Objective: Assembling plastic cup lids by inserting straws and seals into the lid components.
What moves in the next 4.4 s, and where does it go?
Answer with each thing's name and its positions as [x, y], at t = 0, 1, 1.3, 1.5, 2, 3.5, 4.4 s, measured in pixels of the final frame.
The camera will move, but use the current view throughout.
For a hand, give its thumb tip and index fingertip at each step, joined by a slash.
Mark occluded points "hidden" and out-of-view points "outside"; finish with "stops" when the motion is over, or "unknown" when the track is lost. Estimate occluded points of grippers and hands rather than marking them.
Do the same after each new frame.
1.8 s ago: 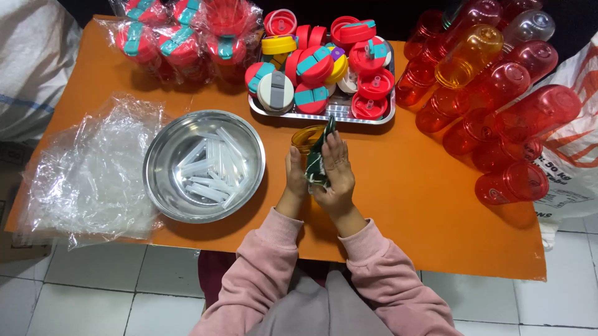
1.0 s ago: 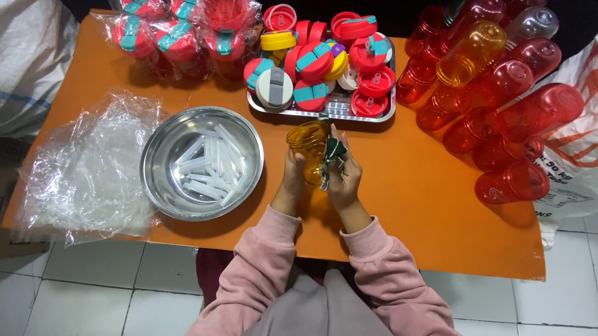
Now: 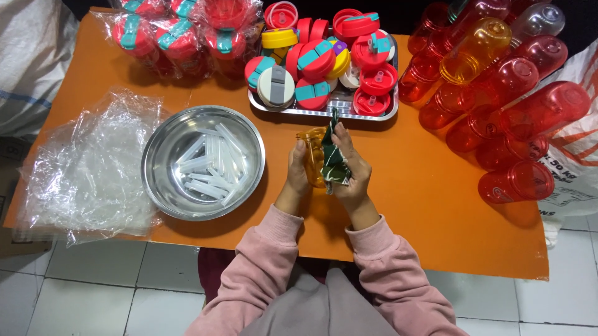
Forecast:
amber plastic cup: [313, 155] [306, 145] [311, 149] [301, 146] [312, 146] [314, 142] [324, 140]
green patterned cloth: [334, 157] [327, 155] [332, 150] [316, 158] [329, 149] [347, 151] [353, 140]
left hand: [303, 139]/[324, 133] [284, 135]/[295, 123] [298, 144]/[309, 121] [284, 132]/[300, 121] [305, 137]/[313, 121] [298, 140]/[316, 126] [337, 166]/[302, 117]
right hand: [327, 159]/[329, 137] [319, 155]/[325, 134] [326, 149]/[324, 148] [307, 165]/[312, 143] [322, 155]/[328, 132] [346, 159]/[353, 132] [360, 149]/[351, 140]

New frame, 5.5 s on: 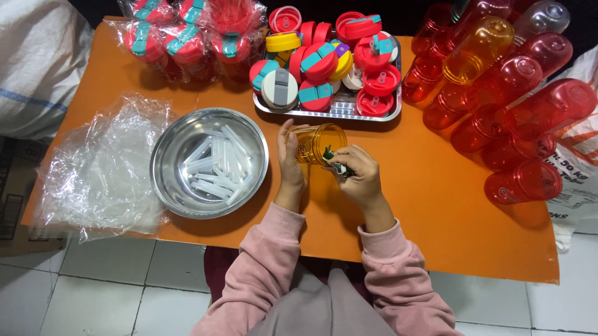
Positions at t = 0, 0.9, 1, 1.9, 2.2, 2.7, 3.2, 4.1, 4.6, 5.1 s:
amber plastic cup: [320, 146] [302, 146] [302, 146] [310, 143] [309, 143] [320, 139] [316, 137] [325, 141] stops
green patterned cloth: [336, 163] [307, 164] [309, 164] [312, 174] [312, 169] [323, 165] [319, 163] [327, 164] [332, 165] [334, 166]
left hand: [291, 133]/[291, 120] [279, 132]/[299, 132] [274, 133]/[293, 133] [291, 136]/[308, 131] [292, 131]/[312, 126] [293, 130]/[318, 119] [296, 130]/[312, 128] [288, 132]/[325, 123] [291, 130]/[329, 123] [303, 134]/[303, 123]
right hand: [325, 161]/[327, 162] [315, 176]/[309, 161] [319, 177]/[311, 161] [322, 172]/[306, 170] [313, 177]/[312, 164] [324, 165]/[316, 162] [314, 166]/[313, 157] [326, 163]/[320, 164] [326, 161]/[325, 160] [330, 162]/[330, 158]

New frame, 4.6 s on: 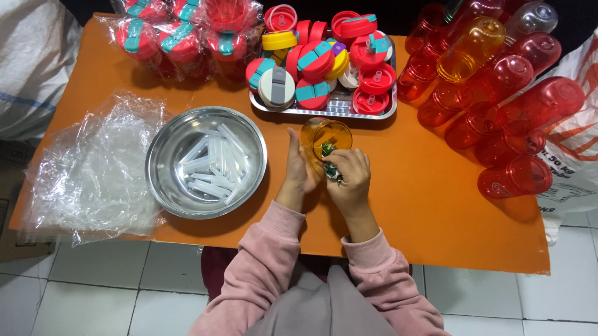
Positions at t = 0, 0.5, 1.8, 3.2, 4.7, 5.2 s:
amber plastic cup: [325, 141] [323, 138] [317, 139] [323, 137] [335, 156] [325, 163]
green patterned cloth: [331, 164] [332, 166] [325, 162] [334, 168] [351, 177] [366, 175]
left hand: [289, 130]/[326, 124] [301, 135]/[300, 123] [292, 135]/[300, 122] [307, 140]/[309, 121] [333, 182]/[320, 141] [307, 186]/[304, 153]
right hand: [325, 161]/[323, 160] [328, 162]/[329, 158] [325, 169]/[319, 168] [323, 166]/[329, 164] [324, 181]/[352, 142] [315, 183]/[341, 148]

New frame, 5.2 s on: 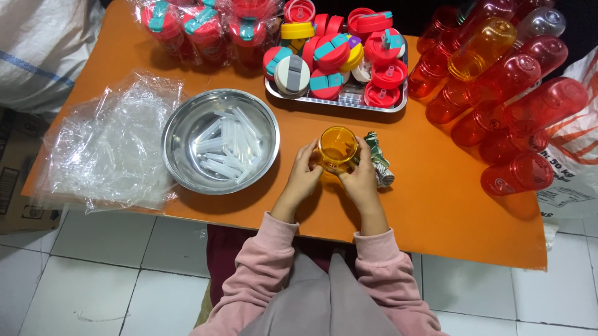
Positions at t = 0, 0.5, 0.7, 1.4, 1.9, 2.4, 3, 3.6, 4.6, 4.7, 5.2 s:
short translucent straw: hidden hidden hidden hidden hidden [260, 149] [328, 152] [343, 152] [354, 166] [358, 168] [362, 160]
left hand: [318, 171]/[317, 140] [305, 189]/[311, 166] [263, 168]/[269, 160] [236, 166]/[227, 154] [234, 150]/[228, 141] [263, 141]/[258, 140] [328, 146]/[329, 140] [340, 145]/[342, 140] [350, 159]/[356, 150] [351, 164]/[358, 154] [365, 176]/[362, 145]
right hand: [327, 166]/[355, 135] [363, 159]/[364, 152] [293, 171]/[290, 169] [246, 172]/[239, 153] [242, 159]/[238, 150] [268, 168]/[258, 165] [392, 163]/[410, 138] [379, 161]/[379, 161] [394, 160]/[394, 154] [377, 164]/[389, 150] [369, 157]/[373, 155]

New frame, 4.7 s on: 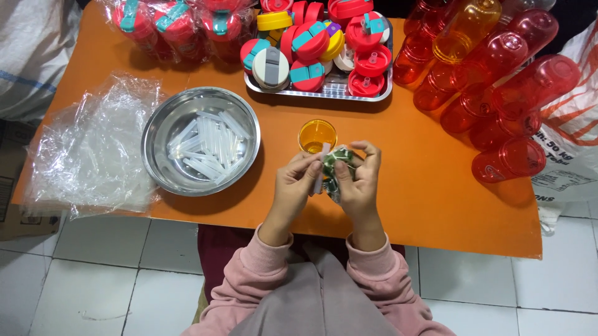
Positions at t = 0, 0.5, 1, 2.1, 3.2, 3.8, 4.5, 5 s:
green patterned cloth: [336, 170] [336, 161] [340, 153] [330, 158] [340, 150] [334, 160] [337, 163] [341, 162]
short translucent straw: [321, 167] [325, 158] [331, 156] [318, 154] [329, 153] [321, 150] [325, 153] [329, 155]
left hand: [314, 163]/[321, 152] [330, 175]/[323, 143] [332, 176]/[328, 149] [324, 171]/[318, 141] [329, 171]/[326, 143] [319, 161]/[321, 135] [320, 162]/[325, 148] [325, 160]/[332, 147]
right hand: [338, 162]/[351, 147] [329, 156]/[332, 154] [336, 140]/[340, 140] [320, 153]/[324, 153] [334, 140]/[334, 138] [323, 154]/[326, 149] [333, 145]/[333, 135] [336, 145]/[338, 132]

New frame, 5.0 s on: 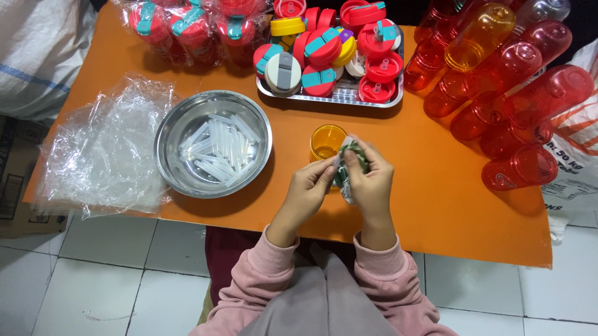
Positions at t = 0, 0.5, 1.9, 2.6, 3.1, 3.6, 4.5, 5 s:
green patterned cloth: [350, 167] [343, 173] [345, 181] [350, 166] [356, 162] [350, 163] [349, 171] [362, 168]
short translucent straw: [338, 160] [336, 158] [313, 147] [341, 150] [346, 151] [341, 150] [342, 151] [350, 166]
left hand: [334, 165]/[342, 152] [331, 167]/[340, 158] [317, 148]/[326, 148] [338, 173]/[343, 154] [344, 174]/[346, 153] [338, 170]/[341, 149] [337, 169]/[346, 147] [342, 179]/[352, 158]
right hand: [346, 150]/[348, 137] [334, 158]/[335, 144] [344, 163]/[344, 152] [339, 159]/[345, 155] [347, 149]/[355, 146] [341, 146]/[349, 146] [339, 158]/[347, 158] [364, 145]/[358, 140]

